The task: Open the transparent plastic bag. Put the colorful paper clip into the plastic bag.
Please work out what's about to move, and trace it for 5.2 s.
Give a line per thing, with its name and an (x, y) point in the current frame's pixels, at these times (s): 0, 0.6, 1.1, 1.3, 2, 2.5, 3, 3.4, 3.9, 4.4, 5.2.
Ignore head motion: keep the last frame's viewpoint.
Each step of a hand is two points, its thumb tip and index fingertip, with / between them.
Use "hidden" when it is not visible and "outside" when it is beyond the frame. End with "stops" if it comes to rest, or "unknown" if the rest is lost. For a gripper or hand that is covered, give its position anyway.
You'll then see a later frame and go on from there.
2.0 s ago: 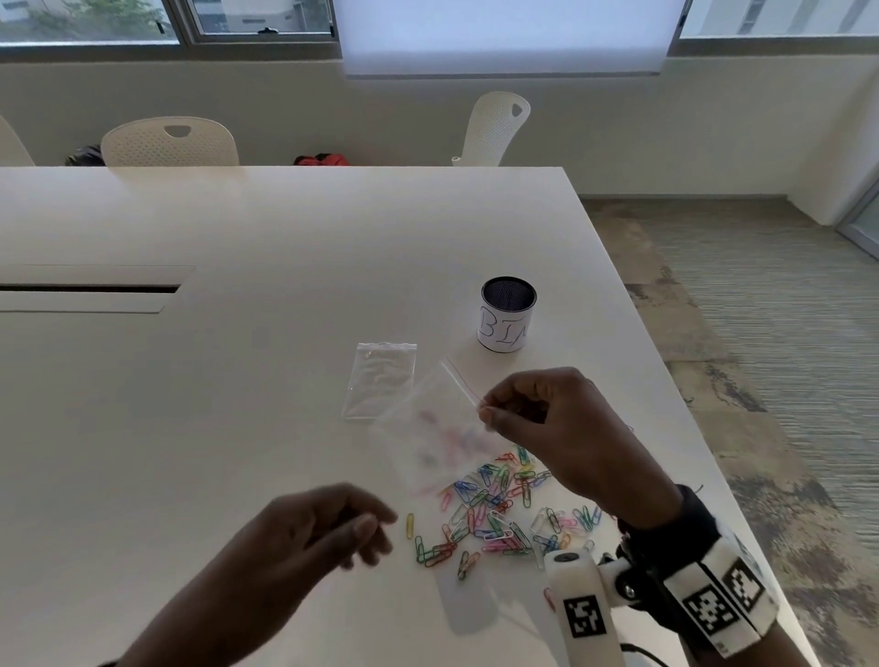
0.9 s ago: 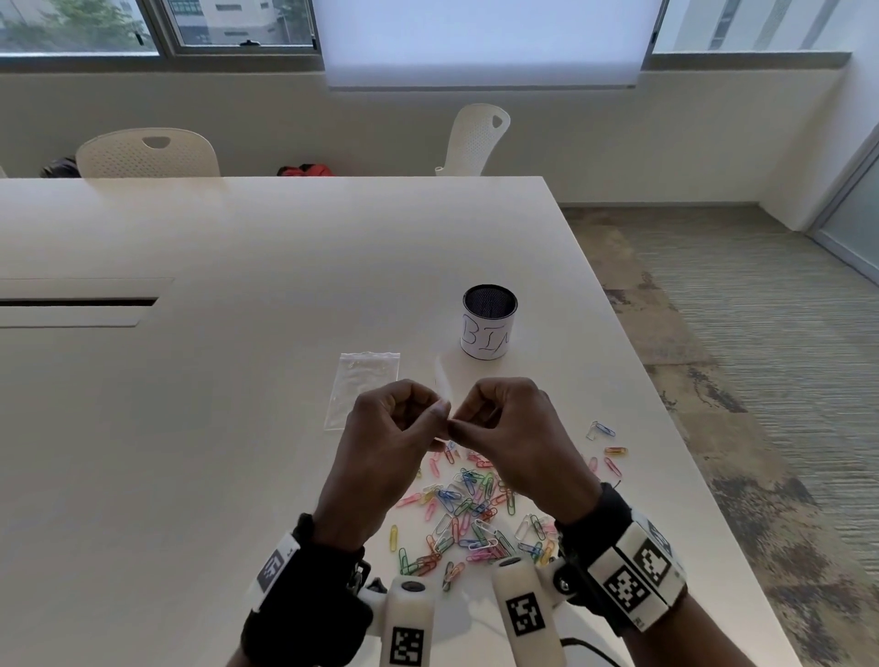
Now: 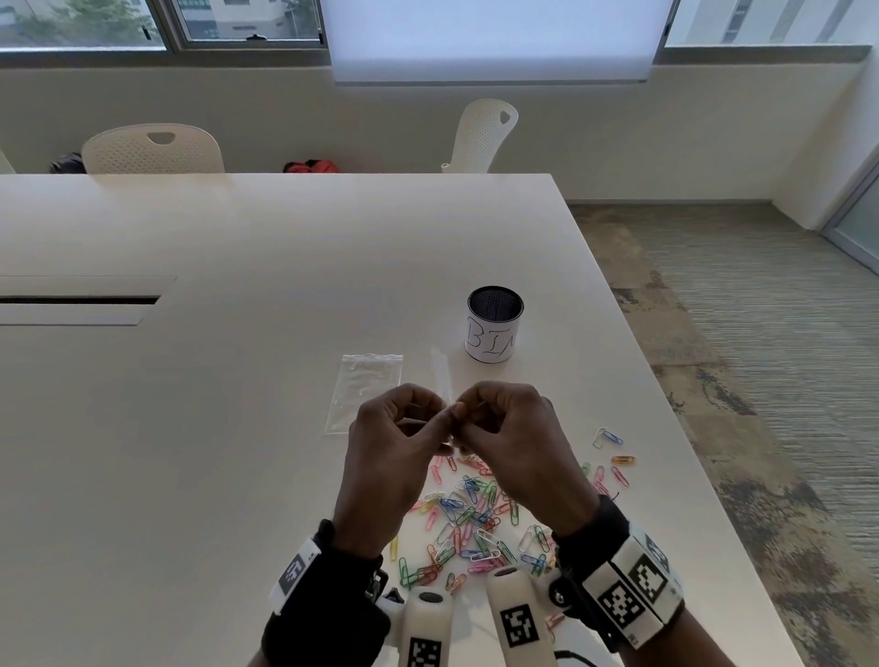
transparent zip plastic bag: (442, 378) (421, 384) (437, 398) (438, 402) (442, 407) (440, 406) (443, 423) (422, 444) (400, 444) (371, 454) (365, 464)
left hand: (455, 409)/(451, 414) (447, 415)/(449, 410) (450, 430)/(451, 428) (447, 424)/(442, 428) (430, 414)/(424, 416) (422, 423)/(414, 423) (465, 476)/(431, 389) (435, 488)/(429, 391) (418, 483)/(412, 400) (393, 486)/(375, 421) (390, 494)/(367, 430)
right hand: (451, 421)/(451, 419) (449, 423)/(456, 428) (452, 417)/(455, 414) (454, 420)/(458, 423) (454, 406)/(472, 395) (470, 418)/(482, 410) (464, 403)/(478, 400) (432, 418)/(448, 401) (413, 476)/(416, 468) (466, 407)/(465, 403) (448, 436)/(436, 445)

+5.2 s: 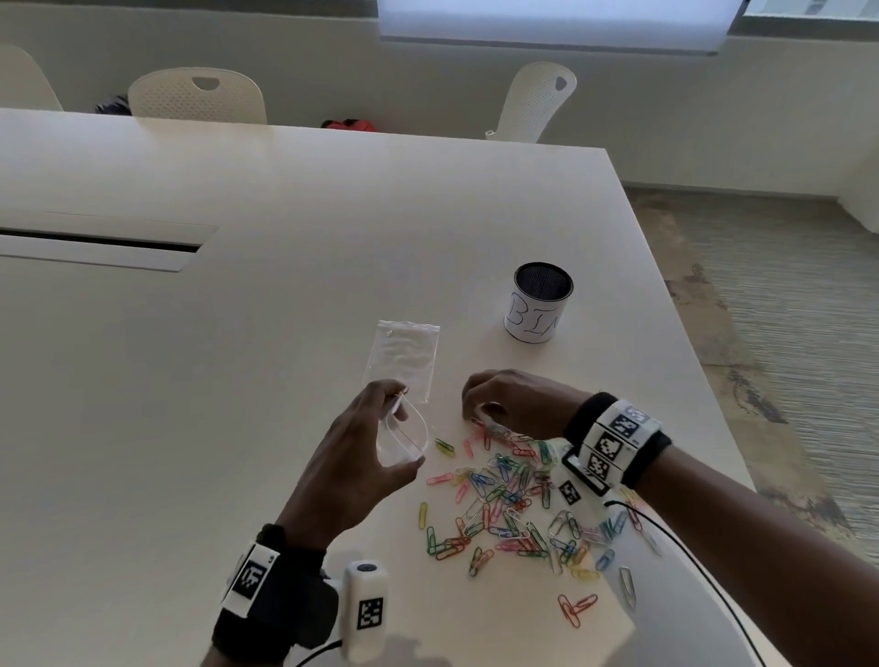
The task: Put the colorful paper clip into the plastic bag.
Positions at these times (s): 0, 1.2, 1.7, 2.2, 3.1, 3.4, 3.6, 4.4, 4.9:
transparent zip plastic bag: (402, 432) (429, 431) stops
pinch of colorful paper clips: hidden (494, 402) (439, 407) hidden hidden hidden hidden hidden hidden
pinch of colorful paper clips: hidden hidden hidden hidden hidden (562, 425) (564, 430) (558, 424) (506, 403)
left hand: (424, 464)/(406, 398) (450, 462)/(428, 391) (451, 466)/(436, 396) (445, 461)/(430, 398) (453, 463)/(432, 398) (453, 460)/(432, 396) (451, 461)/(431, 397) stops
right hand: (483, 412)/(470, 420) (500, 415)/(498, 408) (443, 418)/(440, 412) (489, 385)/(482, 377) (564, 399)/(530, 412) (559, 446)/(545, 408) (560, 470)/(543, 413) (553, 430)/(545, 425) (518, 412)/(514, 403)

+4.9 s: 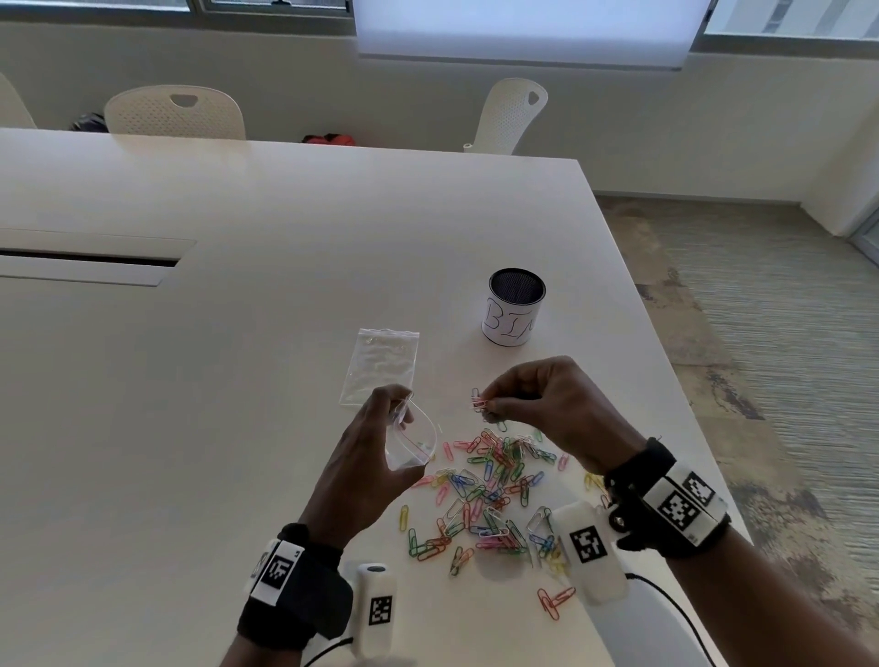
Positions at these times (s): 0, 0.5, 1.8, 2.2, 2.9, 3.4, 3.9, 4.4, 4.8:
pinch of colorful paper clips: (481, 403) (403, 424) hidden hidden hidden hidden hidden hidden hidden
pinch of colorful paper clips: hidden hidden (493, 446) (500, 446) (473, 414) (402, 424) hidden hidden hidden
right hand: (493, 411)/(489, 402) (415, 431)/(403, 425) (506, 475)/(473, 425) (499, 448)/(486, 442) (473, 421)/(469, 404) (408, 434)/(394, 416) (522, 400)/(516, 387) (641, 435)/(622, 416) (597, 484)/(601, 440)

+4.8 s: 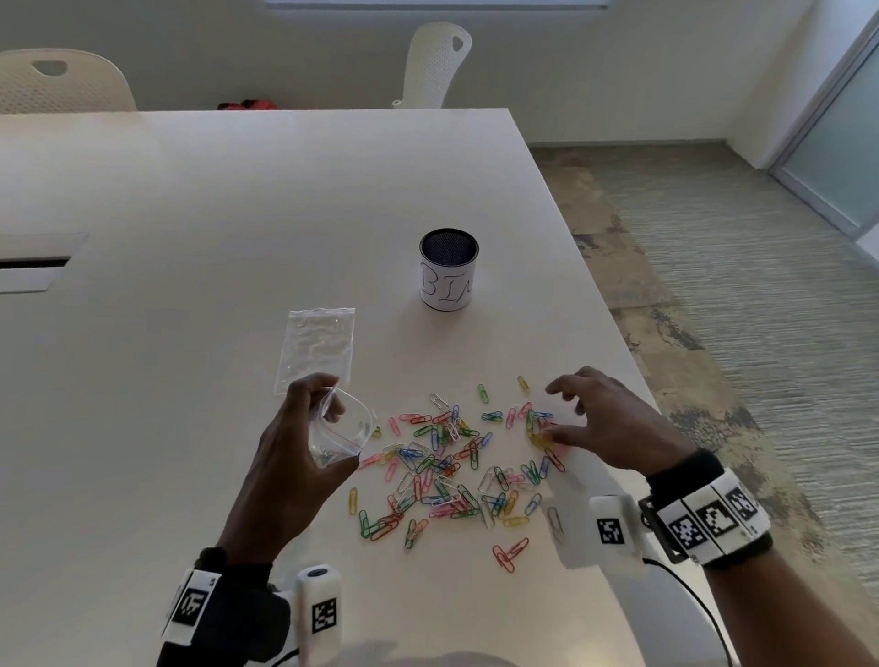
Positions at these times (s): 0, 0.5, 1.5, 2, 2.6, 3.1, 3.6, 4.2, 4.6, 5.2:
pinch of colorful paper clips: (541, 426) (526, 420) (473, 414) (332, 422) hidden hidden hidden hidden hidden hidden
pinch of colorful paper clips: hidden hidden hidden hidden hidden (475, 426) (459, 426) (456, 430) (464, 418) (357, 414)
right hand: (542, 436)/(545, 393) (517, 442)/(524, 397) (470, 410)/(472, 401) (339, 416)/(333, 409) (413, 377)/(404, 364) (527, 381)/(519, 366) (436, 463)/(444, 400) (454, 431)/(448, 429) (461, 425)/(459, 417) (343, 418)/(335, 406)

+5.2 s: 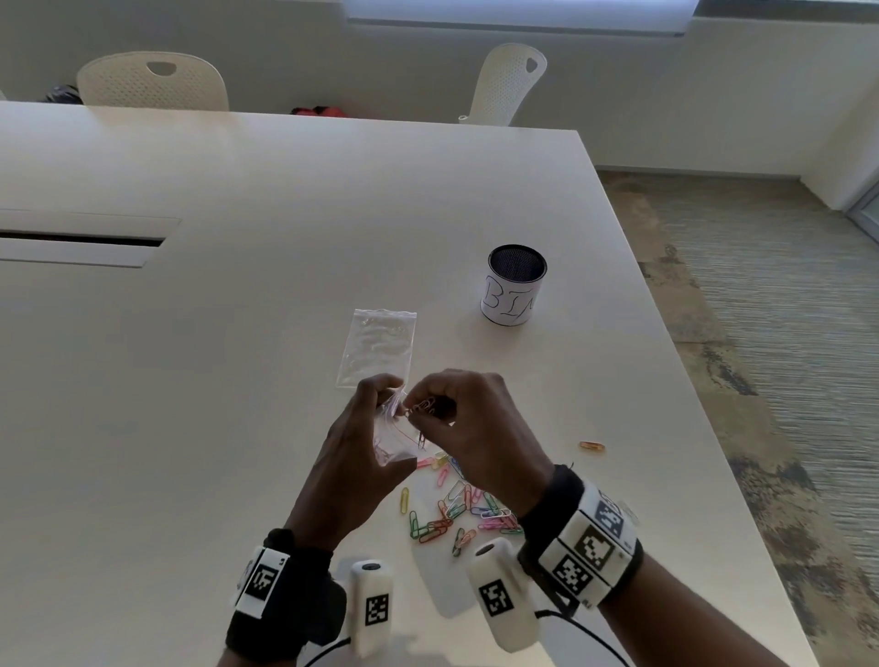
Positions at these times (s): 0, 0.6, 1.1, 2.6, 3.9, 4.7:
transparent zip plastic bag: (397, 435) (401, 429) (400, 430) (402, 432) (395, 431) (374, 426)
left hand: (421, 461)/(400, 387) (419, 462)/(397, 389) (424, 463)/(395, 387) (429, 465)/(398, 389) (414, 461)/(390, 389) (393, 456)/(367, 384)
right hand: (411, 418)/(404, 405) (446, 395)/(437, 388) (462, 440)/(461, 406) (497, 441)/(493, 435) (442, 401)/(432, 391) (433, 468)/(415, 461)

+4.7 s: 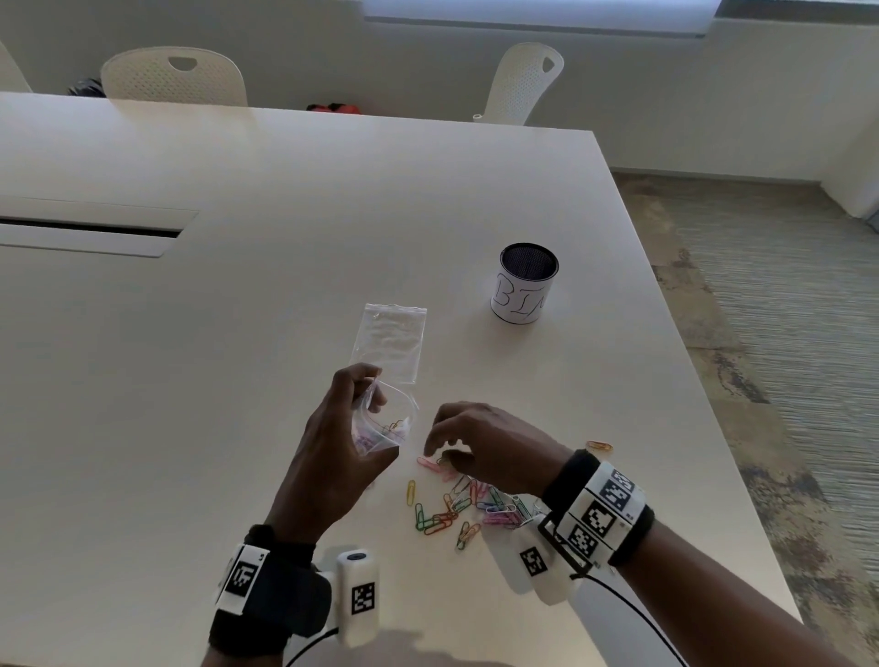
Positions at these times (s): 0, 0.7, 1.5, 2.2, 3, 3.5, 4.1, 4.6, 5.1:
pinch of colorful paper clips: hidden (477, 453) (480, 452) (416, 405) hidden hidden hidden hidden hidden
pinch of colorful paper clips: hidden hidden hidden hidden (455, 503) (451, 515) (483, 489) (485, 483) (465, 423)
left hand: (401, 448)/(377, 376) (402, 447)/(382, 376) (406, 449)/(387, 378) (415, 448)/(396, 381) (407, 450)/(389, 380) (403, 452)/(387, 380) (403, 451)/(388, 381) stops
right hand: (440, 461)/(422, 455) (463, 490)/(447, 432) (486, 442)/(476, 451) (416, 405)/(409, 393) (454, 431)/(449, 420) (431, 538)/(418, 521) (469, 525)/(446, 472) (485, 467)/(482, 473) (465, 425)/(461, 416)

